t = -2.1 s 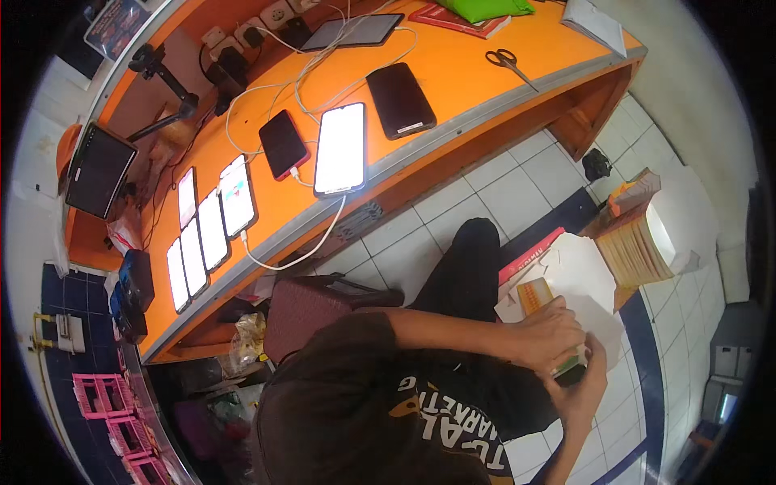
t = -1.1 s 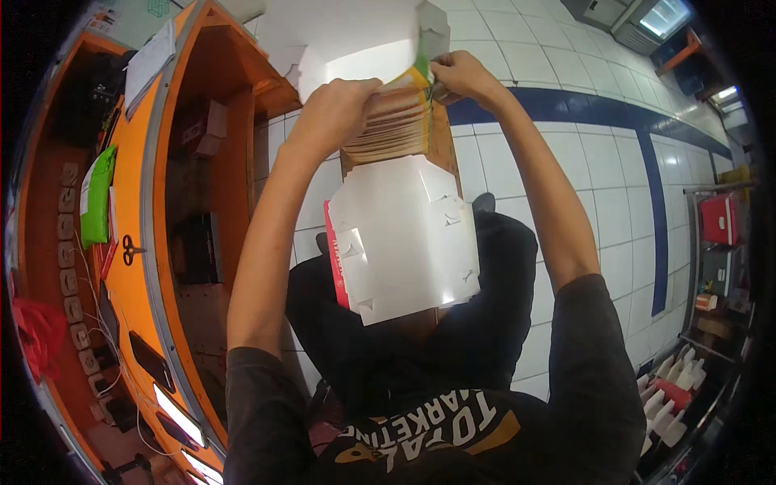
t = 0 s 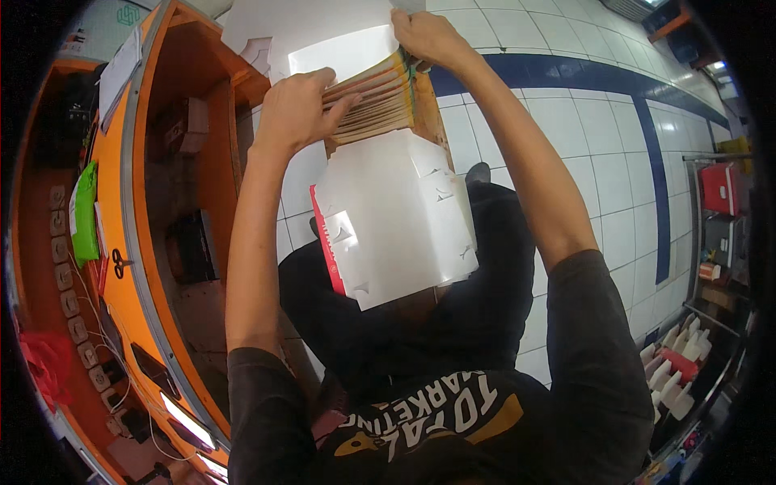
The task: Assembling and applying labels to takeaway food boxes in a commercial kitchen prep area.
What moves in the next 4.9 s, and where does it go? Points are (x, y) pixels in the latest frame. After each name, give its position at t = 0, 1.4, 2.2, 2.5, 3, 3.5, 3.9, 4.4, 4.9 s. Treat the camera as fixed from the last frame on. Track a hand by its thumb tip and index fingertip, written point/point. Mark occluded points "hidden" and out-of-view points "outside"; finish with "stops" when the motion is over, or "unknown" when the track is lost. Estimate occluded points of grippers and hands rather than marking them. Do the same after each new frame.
white cardboard takeaway box with green and orange print: (337, 42) (322, 50) stops
white cardboard takeaway box with green and orange print: (395, 218) (401, 204) (405, 195) (407, 192) (401, 206) (438, 221) (430, 256) (431, 262) (425, 262)
left hand: (357, 100)/(320, 95) (386, 297)/(383, 295) (365, 264)/(366, 264) (361, 228)/(361, 231) (378, 254)/(359, 230) (387, 270)/(378, 238) (385, 336)/(389, 331) (402, 318)/(400, 313) (395, 321)/(387, 324)
right hand: (388, 11)/(405, 37) (385, 231)/(385, 245) (394, 253)/(390, 250) (396, 264)/(392, 260) (392, 255)/(383, 247) (486, 296)/(466, 288) (446, 303)/(453, 303) (438, 323)/(443, 320) (455, 313)/(459, 308)

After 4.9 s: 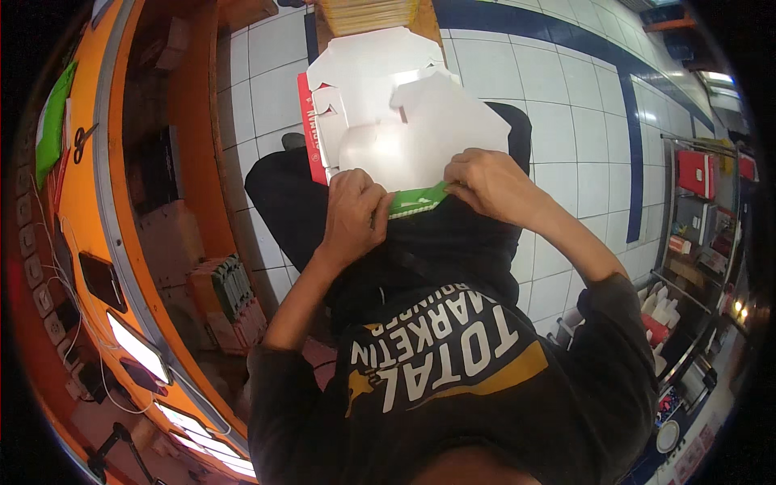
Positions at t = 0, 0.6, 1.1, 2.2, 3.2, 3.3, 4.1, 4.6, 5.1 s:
white cardboard takeaway box with green and orange print: (418, 145) (390, 92) outside outside outside outside outside outside outside
white cardboard takeaway box with green and orange print: (366, 61) (366, 61) (366, 61) (366, 61) (366, 61) (366, 61) (383, 105) (386, 107) (376, 102)
left hand: (389, 198)/(381, 200) (399, 162)/(383, 156) outside outside outside outside outside (345, 187)/(330, 174) (372, 168)/(367, 159)
right hand: (456, 189)/(461, 184) (431, 166)/(423, 142) outside outside outside outside (314, 158)/(335, 121) (358, 139)/(360, 139) (370, 112)/(372, 122)

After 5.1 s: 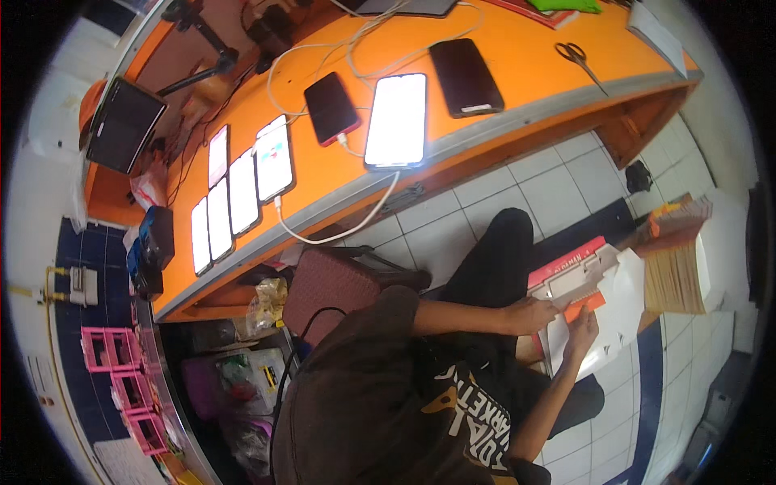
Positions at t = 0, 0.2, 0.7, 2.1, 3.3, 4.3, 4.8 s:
white cardboard takeaway box with green and orange print: (597, 309) (591, 306) (601, 305) (603, 330) (590, 356) (600, 355) (612, 359)
left hand: (548, 320)/(553, 314) (545, 323)/(550, 318) (552, 320)/(562, 311) (591, 273)/(581, 279) (552, 349)/(555, 346) (561, 361)/(559, 354) (577, 353)/(580, 350)
right hand: (586, 305)/(577, 308) (580, 301)/(570, 308) (570, 310)/(560, 310) (550, 395)/(583, 364) (553, 370)/(551, 374) (571, 383)/(573, 384) (591, 379)/(593, 385)

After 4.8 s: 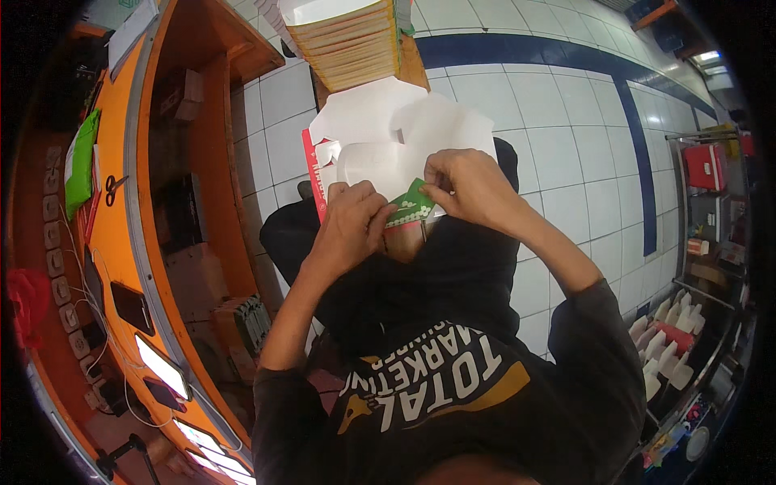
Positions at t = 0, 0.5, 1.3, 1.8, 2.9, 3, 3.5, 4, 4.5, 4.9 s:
white cardboard takeaway box with green and orange print: (406, 164) (407, 164) (413, 178) (421, 175) (441, 183) (442, 181) (430, 165) (356, 153) outside outside
left hand: (388, 212)/(384, 210) (390, 211)/(386, 208) (403, 215)/(397, 215) (403, 212)/(397, 213) (408, 221)/(404, 220) (408, 222)/(405, 222) (408, 201)/(397, 204) (363, 234)/(355, 208) (318, 29)/(327, 18) (332, 20)/(335, 18)
right hand: (430, 192)/(440, 188) (433, 188)/(442, 182) (431, 209)/(435, 200) (429, 207)/(438, 196) (437, 221)/(448, 212) (432, 224)/(442, 214) (418, 219)/(419, 190) (410, 222)/(376, 182) outside outside

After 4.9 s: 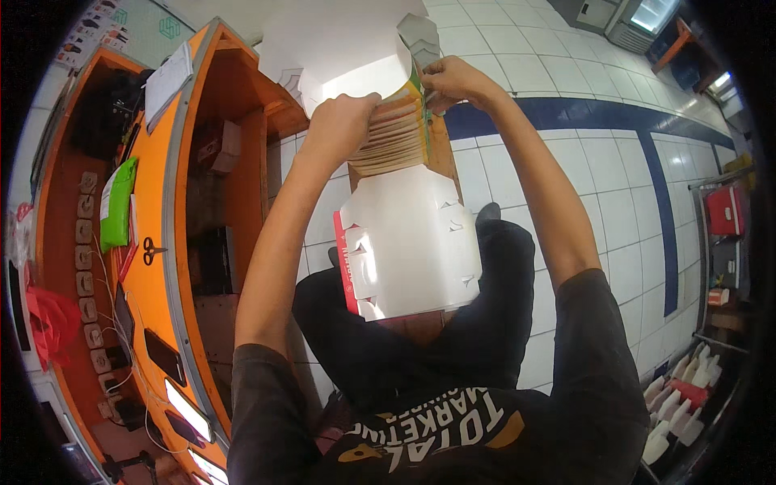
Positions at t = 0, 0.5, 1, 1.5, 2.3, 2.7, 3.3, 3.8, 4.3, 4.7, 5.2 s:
white cardboard takeaway box with green and orange print: (352, 67) (357, 71) (360, 64) (360, 95) stops
left hand: (361, 115)/(365, 111) (360, 122)/(368, 115) (374, 113)/(349, 115) (318, 179)/(309, 161) (379, 318)/(363, 306) (375, 294)/(366, 288) (396, 294)/(395, 289) (385, 279)/(383, 273) (382, 275)/(384, 271) (382, 274)/(385, 269) (368, 276)/(369, 272)
right hand: (418, 81)/(424, 84) (411, 70)/(421, 72) (402, 48)/(416, 74) (370, 239)/(393, 217) (378, 258)/(389, 268) (381, 264)/(394, 260) (388, 261)/(395, 266) (383, 263)/(390, 263) (382, 268)/(392, 262) (383, 267)/(389, 263) (388, 256)/(398, 255)

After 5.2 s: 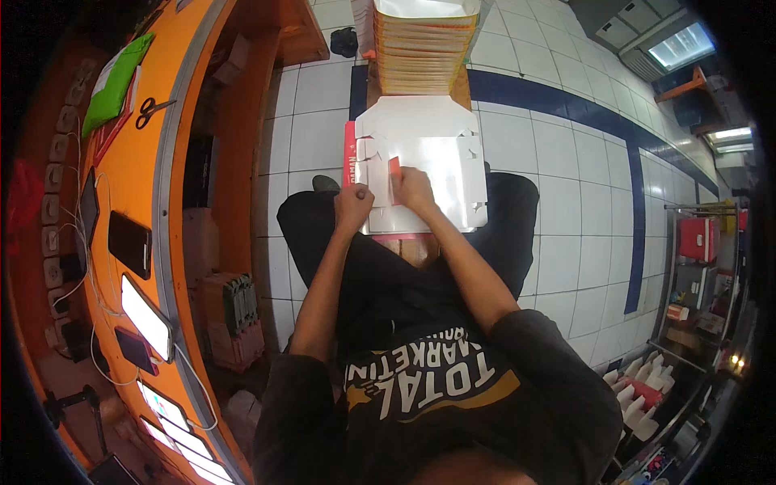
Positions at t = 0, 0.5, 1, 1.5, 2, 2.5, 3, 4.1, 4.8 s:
white cardboard takeaway box with green and orange print: (421, 166) (422, 164) (421, 166) (414, 173) (418, 179) (426, 188) (451, 190) (449, 209) (450, 188)
left hand: (367, 193)/(367, 191) (394, 228)/(388, 228) (396, 217)/(394, 219) (358, 159)/(355, 172) (386, 200)/(379, 188) (376, 170)/(386, 182) (382, 244)/(410, 241) (414, 229)/(404, 232) (422, 204)/(415, 207)
right hand: (391, 176)/(399, 179) (409, 170)/(404, 177) (396, 185)/(395, 198) (395, 214)/(388, 211) (389, 210)/(385, 201) (484, 239)/(478, 224) (469, 234)/(468, 231) (469, 244)/(477, 240) (484, 214)/(485, 193)

